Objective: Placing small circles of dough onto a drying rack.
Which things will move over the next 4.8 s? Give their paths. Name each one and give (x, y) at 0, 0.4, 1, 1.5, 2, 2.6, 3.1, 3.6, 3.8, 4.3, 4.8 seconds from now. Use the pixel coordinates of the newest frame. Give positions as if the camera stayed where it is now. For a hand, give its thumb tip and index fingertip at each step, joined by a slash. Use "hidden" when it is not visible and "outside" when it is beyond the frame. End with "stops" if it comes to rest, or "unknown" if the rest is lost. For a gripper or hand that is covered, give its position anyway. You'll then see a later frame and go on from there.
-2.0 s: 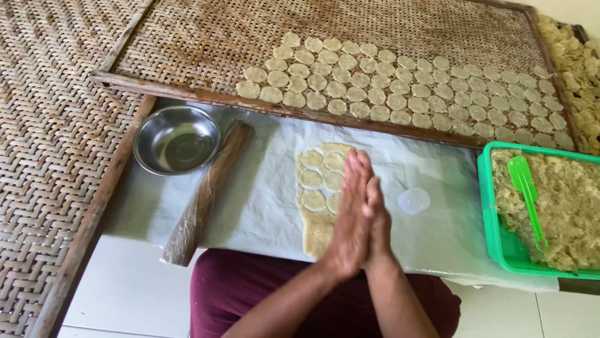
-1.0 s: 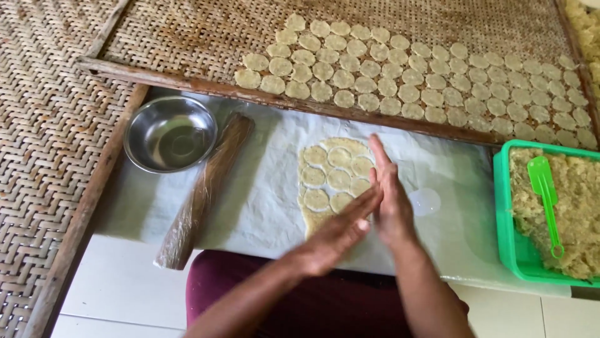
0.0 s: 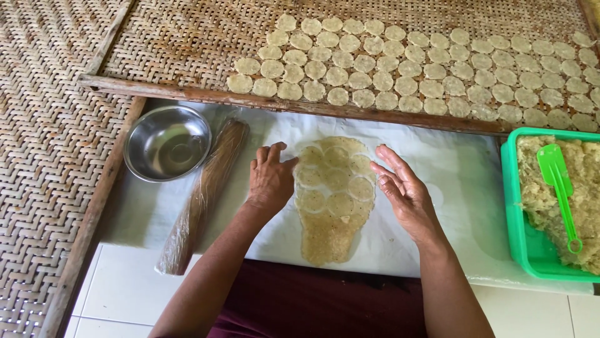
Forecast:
thin strip of dough trimming: (296, 166) (295, 163) (291, 170) (291, 188) (291, 185) (295, 190) (294, 199) (297, 210) (300, 213) stops
left hand: (287, 174)/(295, 160) (296, 160)/(288, 160) (277, 169)/(279, 164) (281, 194)/(278, 193) (283, 189)/(290, 183) (292, 189)/(291, 183) (285, 198)/(284, 193) (298, 226)/(293, 225) (302, 235)/(298, 229) (305, 240)/(302, 232) (299, 235)/(300, 235)
right hand: (380, 178)/(382, 148) (379, 178)/(381, 149) (378, 179)/(377, 152) (375, 181)/(375, 153) (374, 183)/(373, 154) (373, 184)/(372, 155) (375, 184)/(372, 155) (373, 186)/(370, 157) (374, 187)/(371, 157) (370, 187)/(366, 161) (370, 189)/(365, 163)

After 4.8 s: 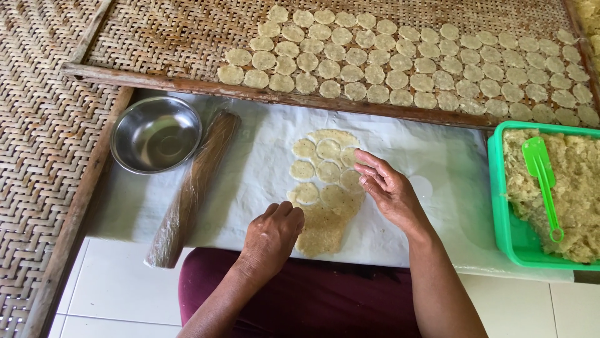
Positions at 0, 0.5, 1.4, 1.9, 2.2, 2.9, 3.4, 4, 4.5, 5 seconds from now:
left hand: (293, 226)/(294, 227) (299, 227)/(298, 226) (313, 238)/(306, 230) (311, 236)/(309, 231) (315, 238)/(309, 235) (278, 213)/(287, 194) (279, 213)/(288, 196) (292, 198)/(289, 197) (295, 234)/(295, 227) (341, 257)/(336, 241)

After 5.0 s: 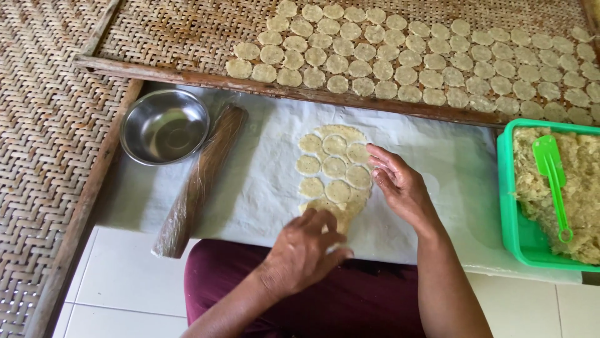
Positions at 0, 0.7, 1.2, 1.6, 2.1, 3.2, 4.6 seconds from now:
left hand: (343, 253)/(338, 237) (287, 144)/(291, 131) (290, 145)/(293, 131) (291, 145)/(295, 132) (293, 145)/(297, 131) (294, 147)/(298, 133) (297, 148)/(301, 134)
right hand: (373, 173)/(369, 149) (359, 167)/(326, 154) (358, 164)/(338, 155) (357, 165)/(329, 154) (344, 159)/(340, 155) (343, 163)/(340, 155) (339, 164)/(335, 156)

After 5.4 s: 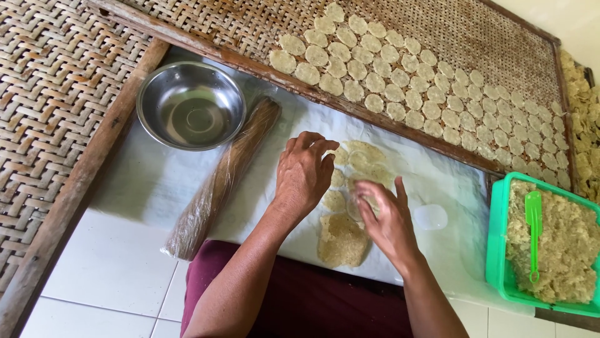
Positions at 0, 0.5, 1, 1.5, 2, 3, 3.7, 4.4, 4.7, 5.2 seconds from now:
ragged scrap of excess dough: (365, 148) (365, 148) (365, 148) (365, 148) (375, 149) (391, 150) (414, 165) (409, 191) (405, 192) (402, 191)
right hand: (357, 202)/(358, 184) (358, 257)/(343, 229) (351, 241)/(339, 218) (390, 213)/(373, 197) (378, 161)/(351, 140) (408, 155)/(413, 153) (426, 169)/(426, 164) (427, 193)/(407, 174) (415, 190)/(398, 178) (409, 194)/(396, 179)

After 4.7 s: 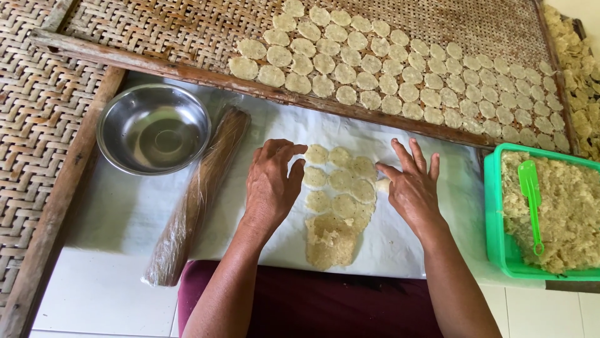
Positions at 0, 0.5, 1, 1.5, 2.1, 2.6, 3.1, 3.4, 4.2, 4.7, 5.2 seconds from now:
ragged scrap of excess dough: (382, 185) (380, 185) (378, 182) (378, 180) (382, 180) (389, 195) (377, 178) (378, 184) (379, 204) (378, 217) (365, 212)
right hand: (397, 181)/(378, 170) (391, 185)/(376, 171) (381, 183)/(375, 174) (381, 181)/(380, 178) (379, 179)/(382, 176) (391, 186)/(396, 189) (369, 179)/(376, 175) (394, 183)/(391, 182) (392, 205)/(378, 190) (387, 216)/(377, 209) (366, 222)/(373, 206)

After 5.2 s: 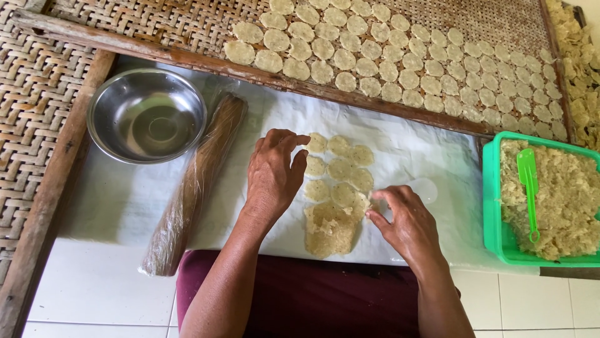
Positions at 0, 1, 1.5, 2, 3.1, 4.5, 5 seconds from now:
ragged scrap of excess dough: (368, 204) (358, 206) (352, 220) (356, 219) (358, 236) (359, 233) (352, 254)
left hand: (302, 155)/(305, 140) (303, 155)/(306, 140) (303, 157)/(307, 142) (288, 195)/(294, 185) (295, 236)/(309, 216) (293, 232)/(303, 210) (286, 218)/(300, 196)
right hand: (368, 214)/(375, 197) (365, 216)/(369, 209) (355, 237)/(358, 230) (377, 228)/(376, 218) (378, 240)/(380, 245) (373, 231)/(371, 223) (337, 203)/(332, 171)

